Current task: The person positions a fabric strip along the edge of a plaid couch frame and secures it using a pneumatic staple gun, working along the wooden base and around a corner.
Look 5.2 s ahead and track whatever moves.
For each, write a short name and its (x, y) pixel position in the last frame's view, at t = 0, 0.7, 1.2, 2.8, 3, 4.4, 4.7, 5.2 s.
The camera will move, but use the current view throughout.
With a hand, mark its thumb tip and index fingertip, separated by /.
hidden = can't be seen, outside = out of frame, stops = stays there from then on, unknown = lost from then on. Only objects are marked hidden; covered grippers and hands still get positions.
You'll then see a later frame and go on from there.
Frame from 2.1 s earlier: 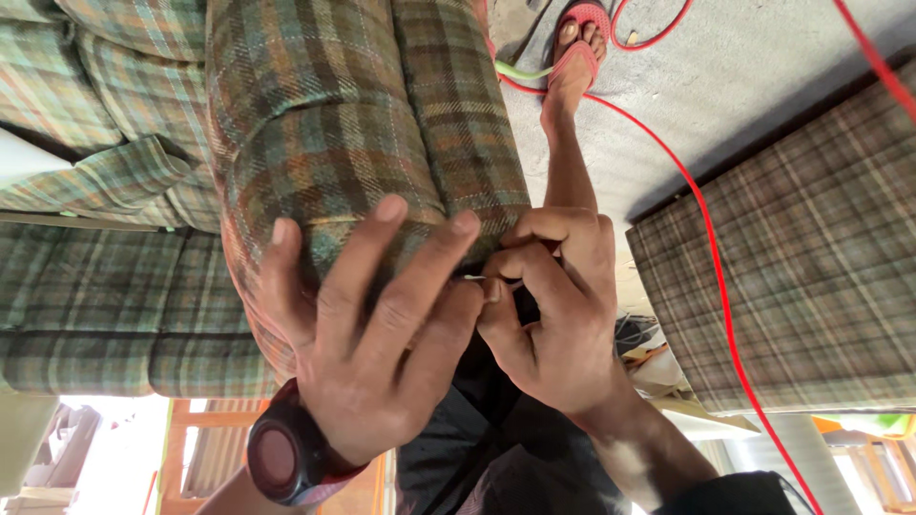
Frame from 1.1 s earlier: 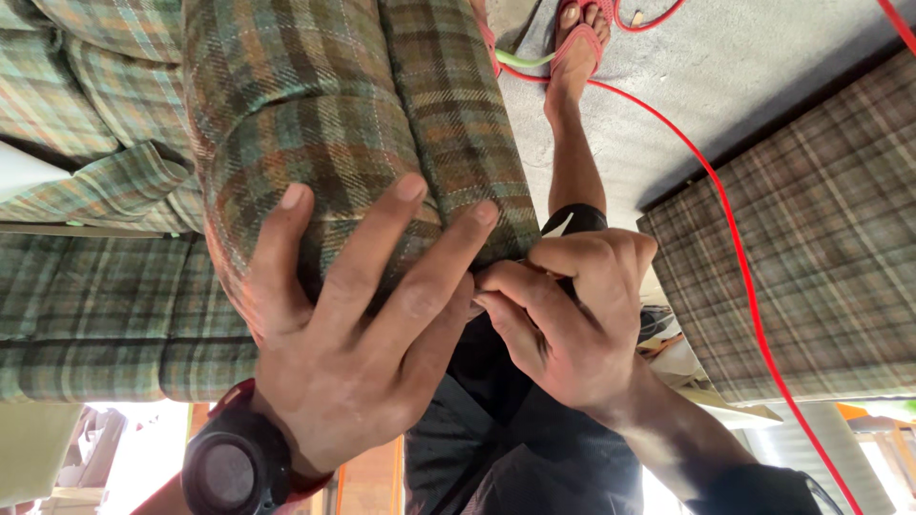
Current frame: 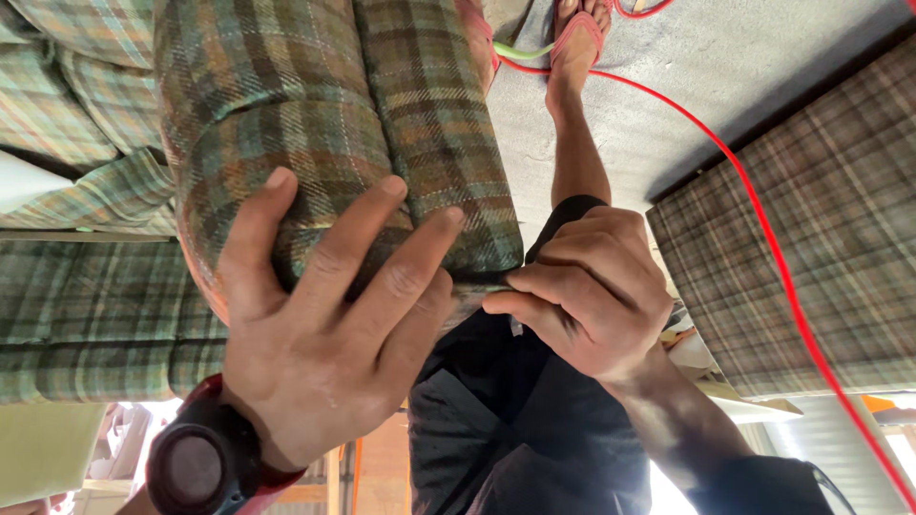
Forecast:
plaid fabric strip: (441, 150) (446, 158) (500, 198) (497, 390) (484, 329) (480, 263) (472, 301) (486, 257)
left hand: (457, 297)/(419, 277) (464, 289)/(416, 290) (500, 295)/(474, 242) (610, 219)/(565, 213) unknown
right hand: (478, 308)/(522, 274) (500, 292)/(536, 265) (556, 275)/(549, 243) (556, 172)/(528, 185) (548, 172)/(531, 155) (730, 91)/(663, 20) (526, 298)/(512, 283) (513, 247)/(535, 258)

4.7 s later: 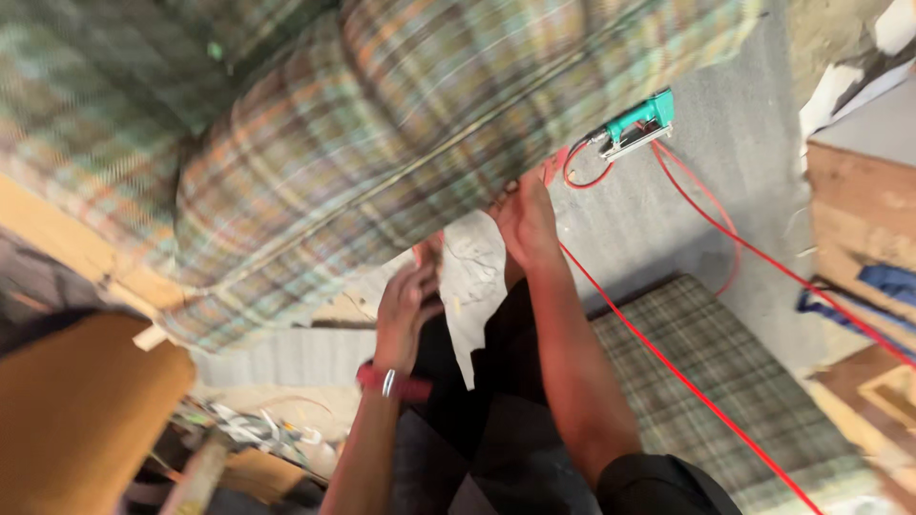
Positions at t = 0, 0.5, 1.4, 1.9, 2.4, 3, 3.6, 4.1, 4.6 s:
plaid fabric strip: (458, 186) (468, 168) (474, 136) (464, 123) (501, 113) (472, 72) (631, 10) outside outside
left hand: (423, 291)/(422, 276) (480, 172)/(480, 161) (470, 142)/(469, 137) (466, 165)/(465, 157) (548, 209)/(544, 210) outside outside outside outside
right hand: (548, 162)/(518, 166) (529, 136)/(529, 168) (532, 119)/(530, 136) (797, 3)/(819, 1) outside outside outside outside outside

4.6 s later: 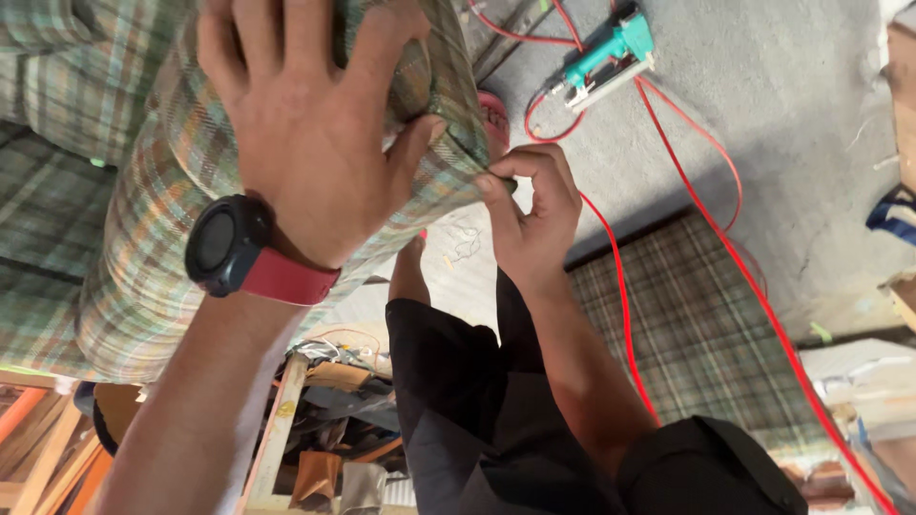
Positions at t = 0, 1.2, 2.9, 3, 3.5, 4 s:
plaid fabric strip: (429, 193) (426, 219) outside (223, 509) stops
left hand: (416, 127)/(405, 33) (461, 175)/(445, 102) (434, 155)/(402, 102) (493, 278)/(479, 238) (310, 434)/(304, 416) (342, 431)/(346, 420)
right hand: (483, 176)/(500, 172) (490, 182)/(483, 177) (525, 170)/(537, 129) (506, 142)/(502, 111) (568, 389)/(577, 371) outside/(498, 486)

